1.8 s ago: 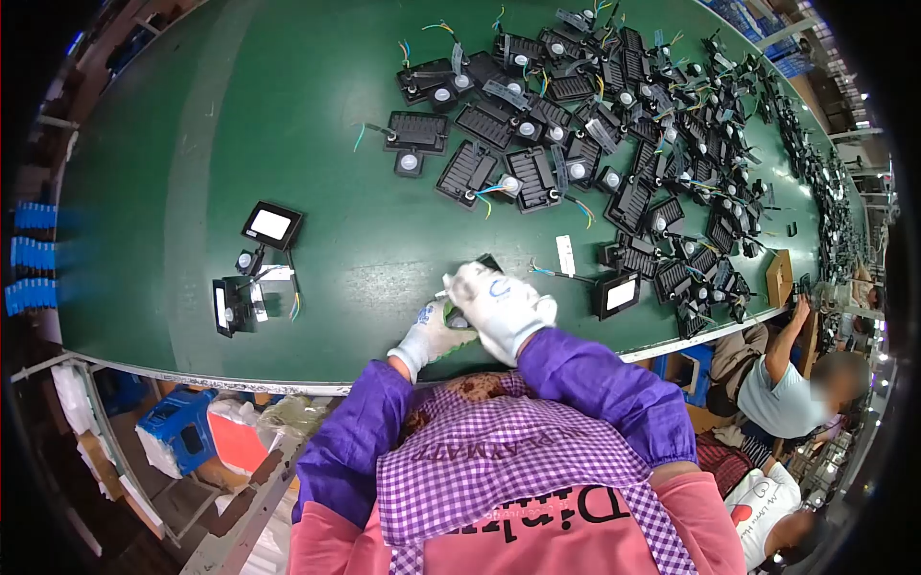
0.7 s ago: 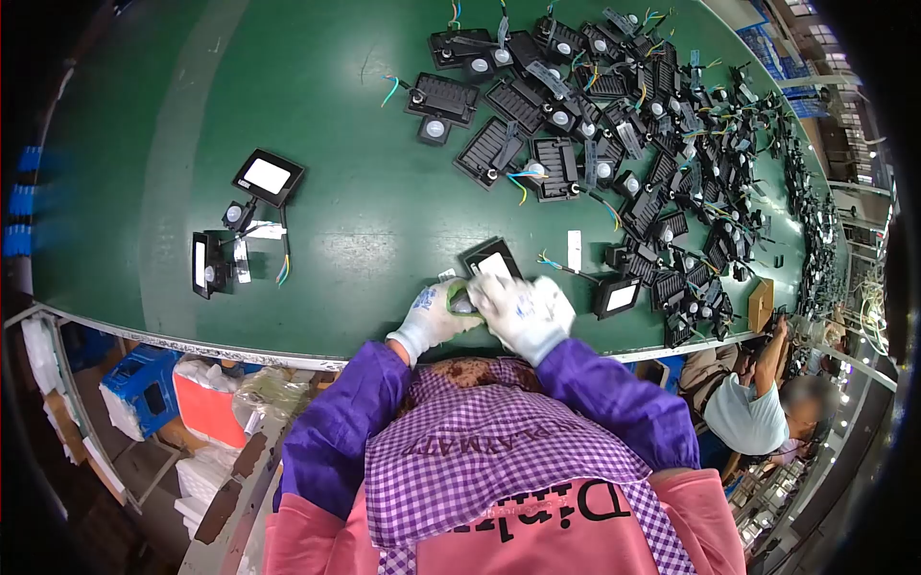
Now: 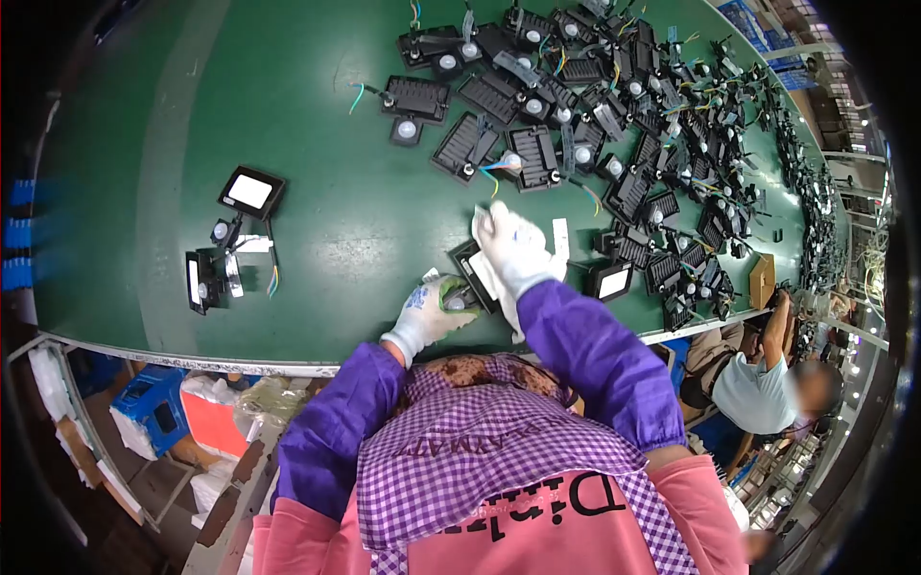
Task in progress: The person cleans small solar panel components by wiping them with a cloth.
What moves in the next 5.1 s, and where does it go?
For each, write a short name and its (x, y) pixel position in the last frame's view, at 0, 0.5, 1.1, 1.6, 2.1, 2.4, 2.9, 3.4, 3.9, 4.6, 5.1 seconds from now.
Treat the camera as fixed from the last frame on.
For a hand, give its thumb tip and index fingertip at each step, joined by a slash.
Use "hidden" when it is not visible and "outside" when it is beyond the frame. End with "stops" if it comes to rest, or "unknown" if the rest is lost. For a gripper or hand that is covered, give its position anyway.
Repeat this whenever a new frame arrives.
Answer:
white wiping cloth: (514, 277) (533, 322) (534, 325) (539, 311) (515, 258) (546, 302) (536, 314) (527, 311) (495, 318) (500, 322) (529, 329)
black sensor floodlight: (476, 276) (483, 273) (478, 274) (468, 267) (473, 280) (476, 274) (476, 274) (453, 257) (452, 258) (291, 216) (291, 216)
left hand: (474, 317)/(460, 290) (472, 313)/(462, 285) (475, 316)/(458, 289) (478, 317)/(459, 291) (475, 317)/(459, 294) (478, 317)/(460, 294) (478, 316)/(462, 293) (463, 315)/(450, 291) (464, 302)/(440, 277) (416, 192)/(405, 163) (509, 198)/(504, 165)
right hand: (483, 231)/(492, 218) (492, 310)/(497, 293) (510, 310)/(523, 301) (483, 300)/(487, 289) (467, 234)/(470, 213) (509, 287)/(512, 274) (519, 292)/(528, 266) (535, 262)/(526, 264) (482, 273)/(491, 274) (482, 301)/(495, 298) (502, 308)/(497, 303)

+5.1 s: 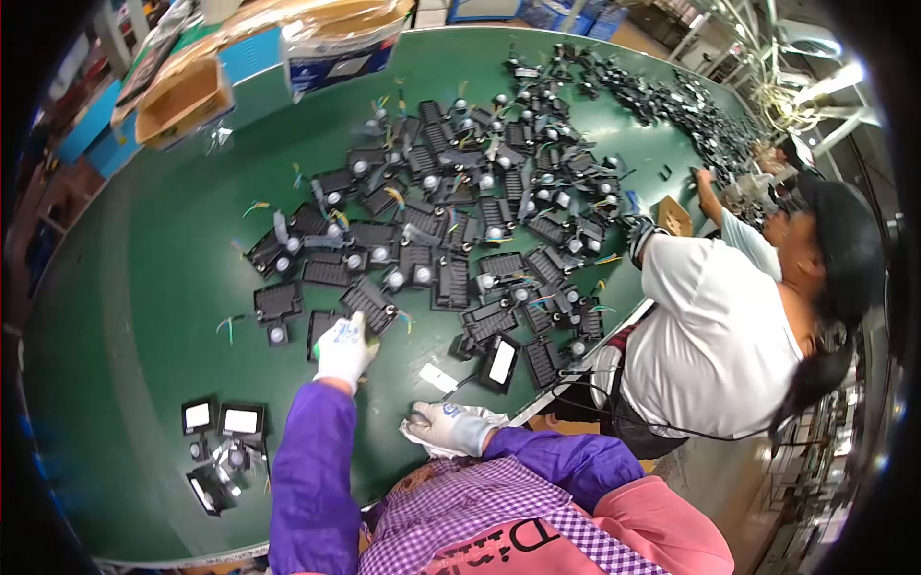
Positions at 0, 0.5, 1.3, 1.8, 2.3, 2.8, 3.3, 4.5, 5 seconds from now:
white wiping cloth: (449, 431) (437, 436) (431, 411) (394, 396) (376, 380) (399, 382) (417, 391) (420, 409) (412, 410)
black sensor floodlight: (325, 333) (365, 396) (366, 397) (366, 399) (372, 410) (356, 404) (367, 392) (374, 401) (373, 399)
left hand: (375, 344)/(358, 321) (335, 416)/(331, 402) (350, 417)/(325, 411) (365, 423)/(355, 409) (370, 428)/(362, 414) (374, 429)/(361, 412) (375, 432)/(367, 415) (392, 433)/(372, 422) (392, 432)/(373, 421)
right hand: (415, 428)/(414, 425) (414, 422)/(424, 421) (379, 409)/(387, 401) (350, 361)/(360, 358) (325, 390)/(333, 382) (342, 411)/(350, 399) (369, 414)/(370, 404) (384, 396)/(394, 387) (376, 392)/(391, 389)

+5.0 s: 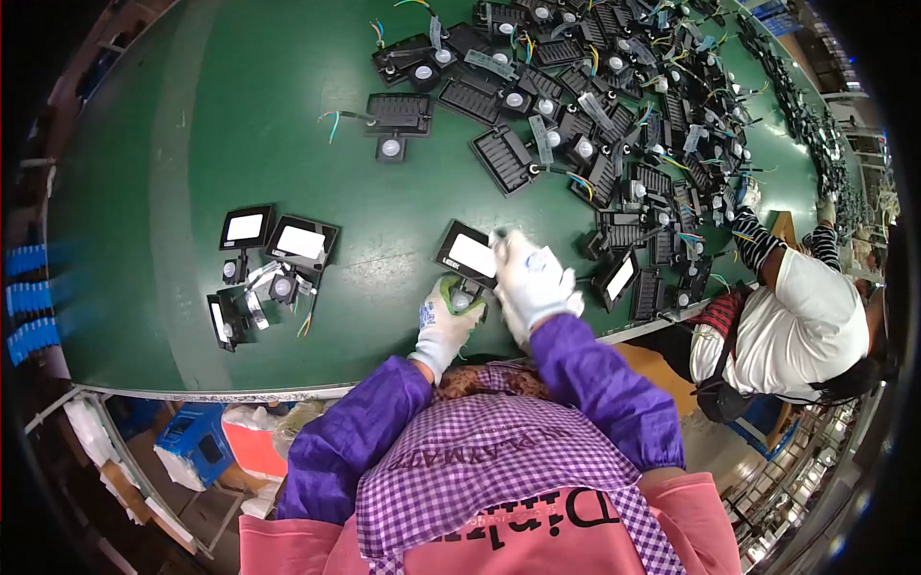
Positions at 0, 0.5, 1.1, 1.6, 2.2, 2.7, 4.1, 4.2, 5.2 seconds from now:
white wiping cloth: (535, 290) (523, 239) (489, 242) (496, 260) (492, 263) (487, 275) (539, 314) (544, 320) (542, 253)
black sensor floodlight: (471, 259) (455, 258) (451, 255) (460, 257) (461, 261) (451, 260) (469, 258) (468, 257) (460, 268)
right hand: (502, 254)/(517, 257) (447, 213)/(460, 215) (431, 210)/(447, 213) (465, 189)/(473, 190) (450, 214)/(456, 214) (452, 214)/(457, 211) (528, 285)/(534, 277) (543, 283)/(549, 278) (450, 235)/(462, 235)

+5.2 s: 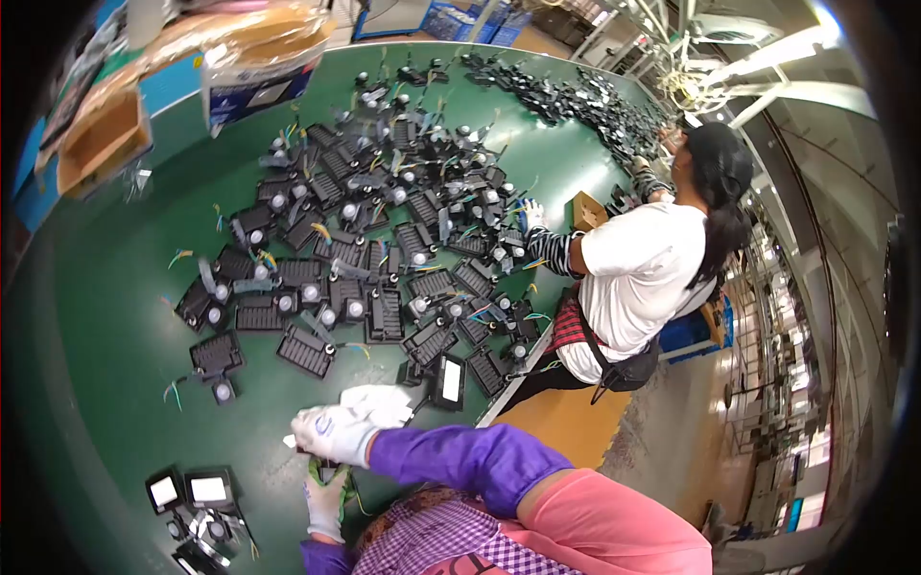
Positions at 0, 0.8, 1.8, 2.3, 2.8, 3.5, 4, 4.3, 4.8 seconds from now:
white wiping cloth: (371, 408) (393, 443) (356, 443) (357, 443) (383, 431) (380, 441) (381, 429) (383, 430) (367, 416)
black sensor floodlight: (325, 453) (145, 481) (132, 480) stops
black sensor floodlight: (217, 359) (217, 359) (321, 430) (324, 435) (343, 442) (337, 445) (338, 443) (338, 443) (330, 444)
left hand: (346, 469)/(331, 455) (151, 492)/(149, 495) (351, 473)/(329, 451) (347, 496)/(343, 478) (361, 464)/(331, 442) (333, 471)/(323, 456) (345, 466)/(330, 452) (343, 467)/(329, 453) (336, 467)/(320, 452)
right hand: (299, 437)/(308, 430) (361, 423)/(370, 412) (315, 409)/(326, 399) (308, 419)/(321, 406) (357, 382)/(364, 378) (354, 414)/(347, 393) (321, 411)/(329, 406) (324, 419)/(331, 412) (318, 440)/(302, 428)

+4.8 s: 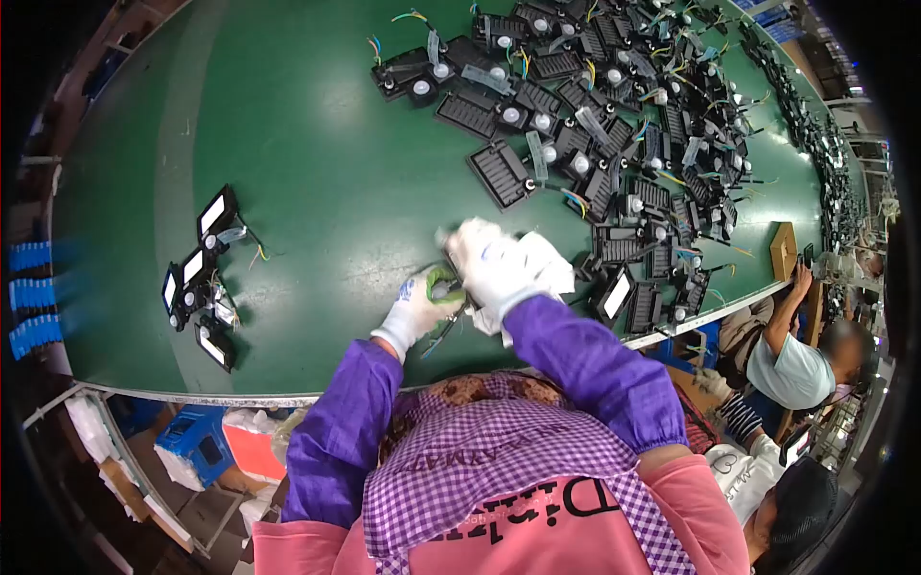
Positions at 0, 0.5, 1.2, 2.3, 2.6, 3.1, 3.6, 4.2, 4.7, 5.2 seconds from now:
white wiping cloth: (527, 273) (491, 279) (525, 312) (549, 265) (549, 265) (549, 265) (549, 265) (549, 265) (524, 290) (531, 270)
black sensor floodlight: (462, 276) (455, 277) (472, 272) (485, 284) (483, 282) (482, 283) (480, 279) (480, 280) (476, 280) (459, 280)
left hand: (456, 302)/(449, 278) (462, 303)/(451, 283) (467, 308)/(455, 285) (489, 308)/(489, 309) (492, 311)/(493, 317) (499, 316)/(492, 310) (502, 325)/(499, 307) (496, 309)/(493, 317) (475, 302)/(473, 310) (473, 301)/(469, 307)
right hand: (464, 265)/(455, 245) (451, 233)/(458, 229) (500, 286)/(509, 274) (497, 286)/(505, 263) (483, 284)/(492, 268) (473, 282)/(482, 274) (468, 286)/(474, 277) (478, 264)/(488, 253) (518, 240)/(521, 225) (461, 260)/(468, 251)

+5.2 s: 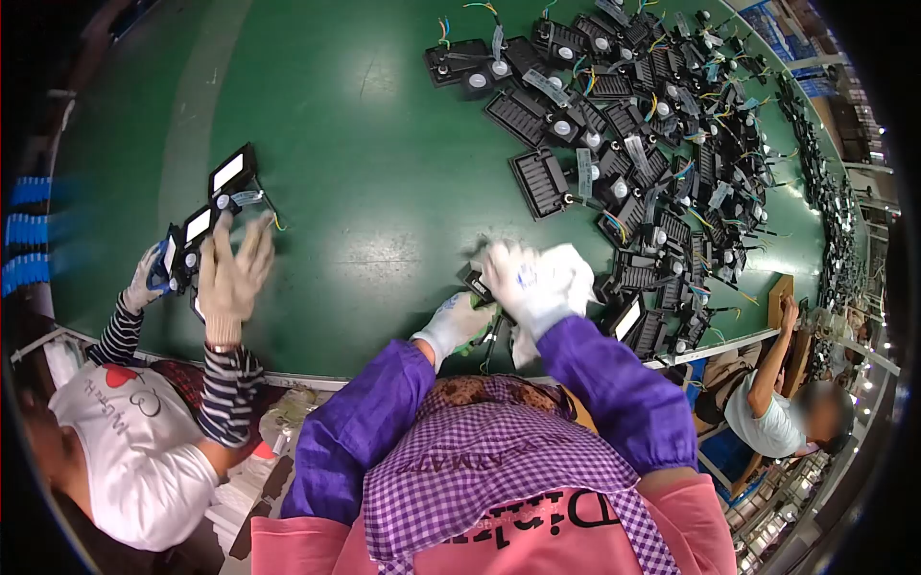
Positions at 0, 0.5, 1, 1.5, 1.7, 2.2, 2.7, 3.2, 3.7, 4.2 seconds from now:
white wiping cloth: (555, 285) (549, 279) (567, 253) (561, 314) (561, 309) (533, 265) (565, 326) (562, 346) (556, 340) (557, 339)
black sensor floodlight: (481, 282) (488, 289) (496, 287) (485, 283) (483, 285) (470, 287) (370, 245) (293, 179) stops
black sensor floodlight: (543, 183) (543, 183) (543, 183) (543, 183) (543, 183) (543, 183) (543, 183) (541, 171) (535, 243) (477, 261)
left hand: (491, 305)/(485, 310) (490, 310)/(482, 310) (492, 309)/(486, 310) (491, 335)/(483, 315) (489, 332)/(481, 314) (492, 332)/(483, 316) (385, 279)/(373, 261) (606, 186)/(595, 167) (548, 251)/(537, 210) (452, 301)/(443, 276)
right hand: (490, 263)/(497, 256) (476, 273)/(478, 264) (484, 224)/(500, 217) (514, 297)/(524, 291) (513, 288)/(522, 281) (467, 256)/(473, 246) (510, 311)/(520, 307) (535, 326)/(545, 314) (539, 312)/(552, 312) (535, 344)/(545, 313)

